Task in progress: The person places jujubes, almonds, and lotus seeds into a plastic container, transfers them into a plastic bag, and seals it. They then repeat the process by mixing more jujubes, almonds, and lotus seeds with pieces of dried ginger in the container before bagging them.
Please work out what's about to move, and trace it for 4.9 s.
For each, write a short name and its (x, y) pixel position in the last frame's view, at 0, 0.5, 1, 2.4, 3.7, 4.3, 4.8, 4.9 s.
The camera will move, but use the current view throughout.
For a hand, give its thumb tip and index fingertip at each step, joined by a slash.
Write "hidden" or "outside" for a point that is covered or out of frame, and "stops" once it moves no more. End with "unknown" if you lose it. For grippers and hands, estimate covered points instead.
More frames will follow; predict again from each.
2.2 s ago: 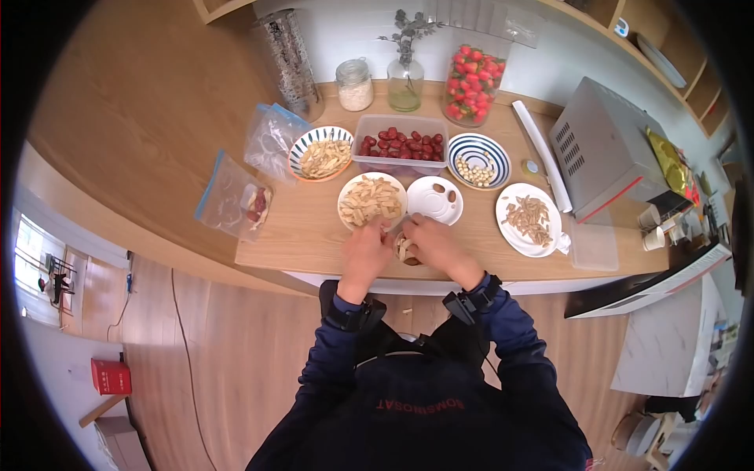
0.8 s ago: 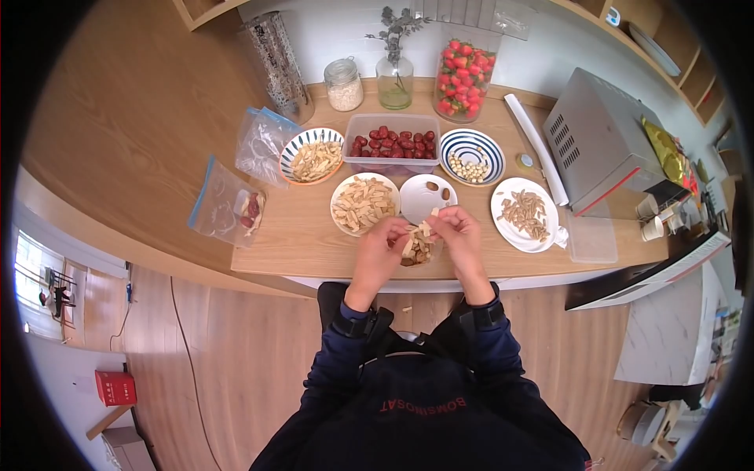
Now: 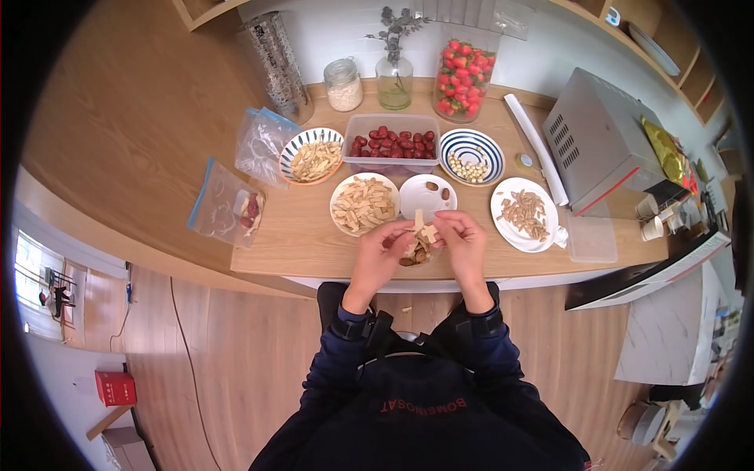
dried ginger slice: hidden hidden hidden hidden hidden (411, 230) (398, 236) (396, 237)
left hand: (410, 237)/(412, 224) (397, 239)/(401, 230) (399, 236)/(401, 236) (415, 251)/(414, 249) (387, 237)/(383, 222) (409, 238)/(406, 232) (386, 235)/(379, 219) (386, 239)/(379, 224)
right hand: (438, 221)/(436, 214) (421, 231)/(422, 217) (421, 235)/(418, 223) (419, 245)/(416, 237) (410, 247)/(406, 242) (418, 235)/(416, 228) (412, 243)/(409, 235) (410, 240)/(408, 235)

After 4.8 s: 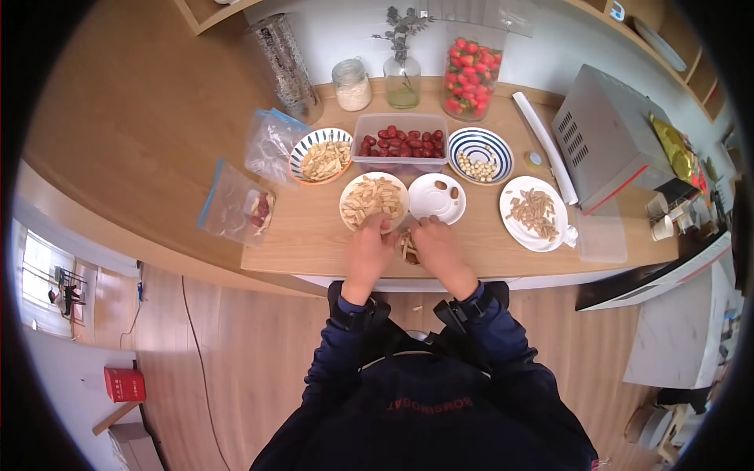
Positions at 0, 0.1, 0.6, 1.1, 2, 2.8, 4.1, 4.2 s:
dried ginger slice: (406, 235) (404, 236) (391, 241) (378, 203) hidden hidden hidden hidden
left hand: (395, 234)/(388, 218) (395, 238)/(388, 223) (400, 236)/(393, 228) (379, 212)/(375, 200) (390, 239)/(388, 226) (413, 234)/(411, 222) (364, 199)/(360, 190) (377, 204)/(369, 190)
right hand: (420, 242)/(418, 234) (418, 239)/(417, 234) (427, 231)/(424, 224) (426, 233)/(425, 222) (414, 259)/(408, 251) (421, 235)/(414, 220) (431, 237)/(428, 218) (430, 236)/(429, 215)

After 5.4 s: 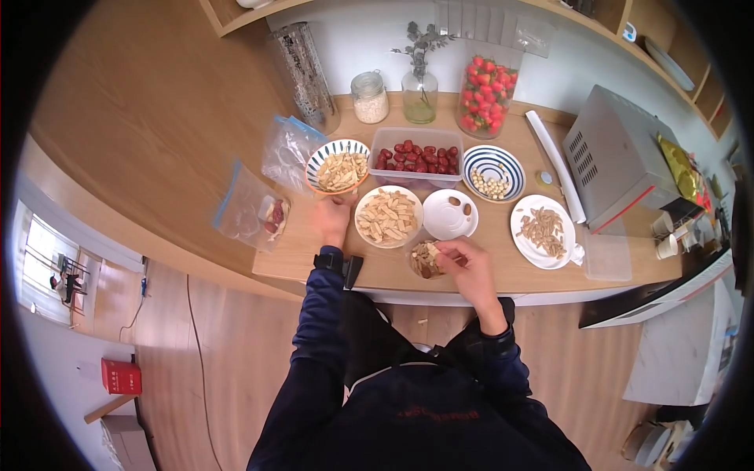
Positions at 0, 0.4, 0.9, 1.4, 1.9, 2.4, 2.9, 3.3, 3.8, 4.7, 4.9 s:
left hand: (353, 199)/(342, 204) (346, 217)/(337, 220) (382, 212)/(378, 204) (415, 242)/(420, 241) (408, 240)/(410, 239) (389, 225)/(390, 223) (403, 214)/(401, 200) (432, 251)/(431, 244) (386, 218)/(374, 201) (435, 251)/(436, 240) (430, 246)/(432, 238)
right hand: (439, 258)/(437, 246) (437, 256)/(435, 246) (438, 253)/(437, 242) (446, 244)/(448, 240) (440, 248)/(440, 238) (441, 250)/(441, 242) (444, 248)/(445, 242) (440, 252)/(438, 244) (450, 256)/(449, 249) (440, 249)/(443, 240) (436, 253)/(440, 245)

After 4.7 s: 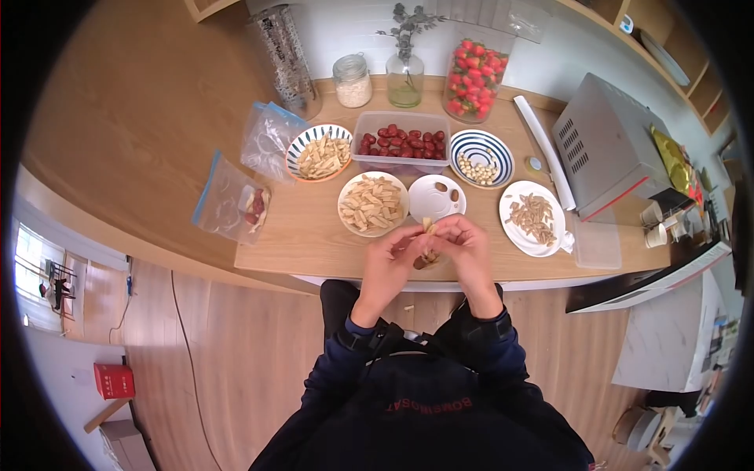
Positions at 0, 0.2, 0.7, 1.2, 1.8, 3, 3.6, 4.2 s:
dried ginger piece: (426, 224) (422, 228) (396, 223) (346, 221) hidden hidden hidden hidden
left hand: (424, 240)/(425, 229) (419, 235)/(421, 227) (395, 227)/(398, 225) (345, 224)/(350, 221) (390, 218)/(386, 206) (411, 239)/(409, 234) (378, 204)/(368, 192) (397, 239)/(397, 234)
right hand: (429, 239)/(432, 229) (425, 243)/(429, 234) (432, 236)/(438, 229) (397, 208)/(402, 200) (431, 243)/(427, 233) (416, 244)/(416, 235) (435, 244)/(435, 232) (405, 251)/(404, 247)

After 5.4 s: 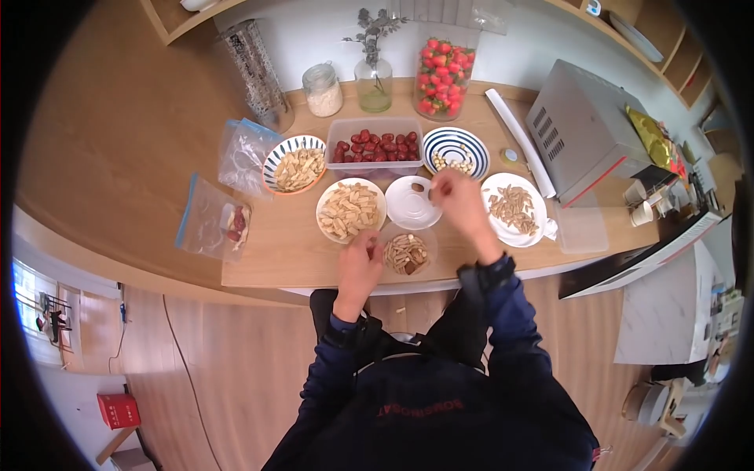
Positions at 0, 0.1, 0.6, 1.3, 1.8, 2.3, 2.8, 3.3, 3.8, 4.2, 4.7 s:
left hand: (378, 246)/(376, 235) (378, 246)/(377, 237) (389, 250)/(386, 238) (381, 253)/(376, 240) (380, 255)/(375, 242) (382, 251)/(375, 242) (380, 251)/(376, 239) (393, 248)/(388, 239) (370, 232)/(366, 223) (377, 245)/(376, 237) (382, 248)/(379, 239)
right hand: (438, 192)/(435, 183) (453, 172)/(453, 164) (413, 246)/(407, 239) (406, 256)/(401, 246) (406, 256)/(406, 248) (407, 246)/(405, 237) (408, 248)/(407, 244) (395, 255)/(393, 248) (402, 258)/(397, 249) (400, 249)/(397, 242) (409, 260)/(409, 256)

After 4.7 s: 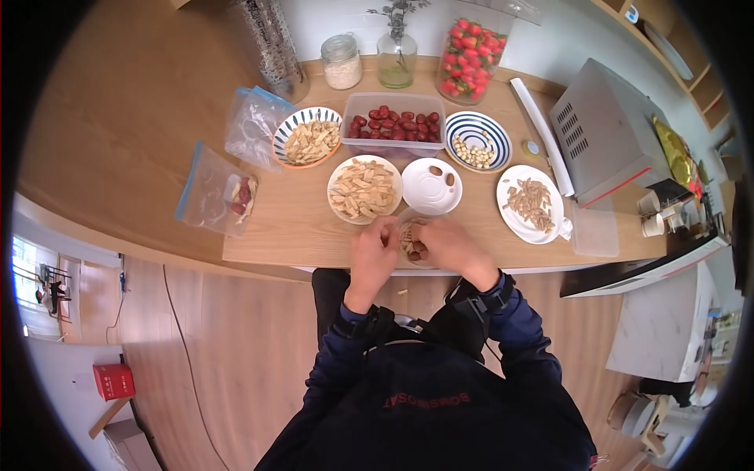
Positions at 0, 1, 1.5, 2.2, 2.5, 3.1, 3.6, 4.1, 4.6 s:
brown almond: hidden (411, 257) (426, 190) (410, 186) stops
brown almond: hidden (416, 262) (426, 229) (438, 184) stops
right hand: (423, 247)/(423, 242) (414, 262)/(411, 255) (435, 191)/(436, 180) (426, 245)/(421, 240) (431, 235)/(422, 226) (425, 241)/(423, 239) (422, 241)/(421, 240) (430, 238)/(426, 232) (425, 238)/(419, 227)

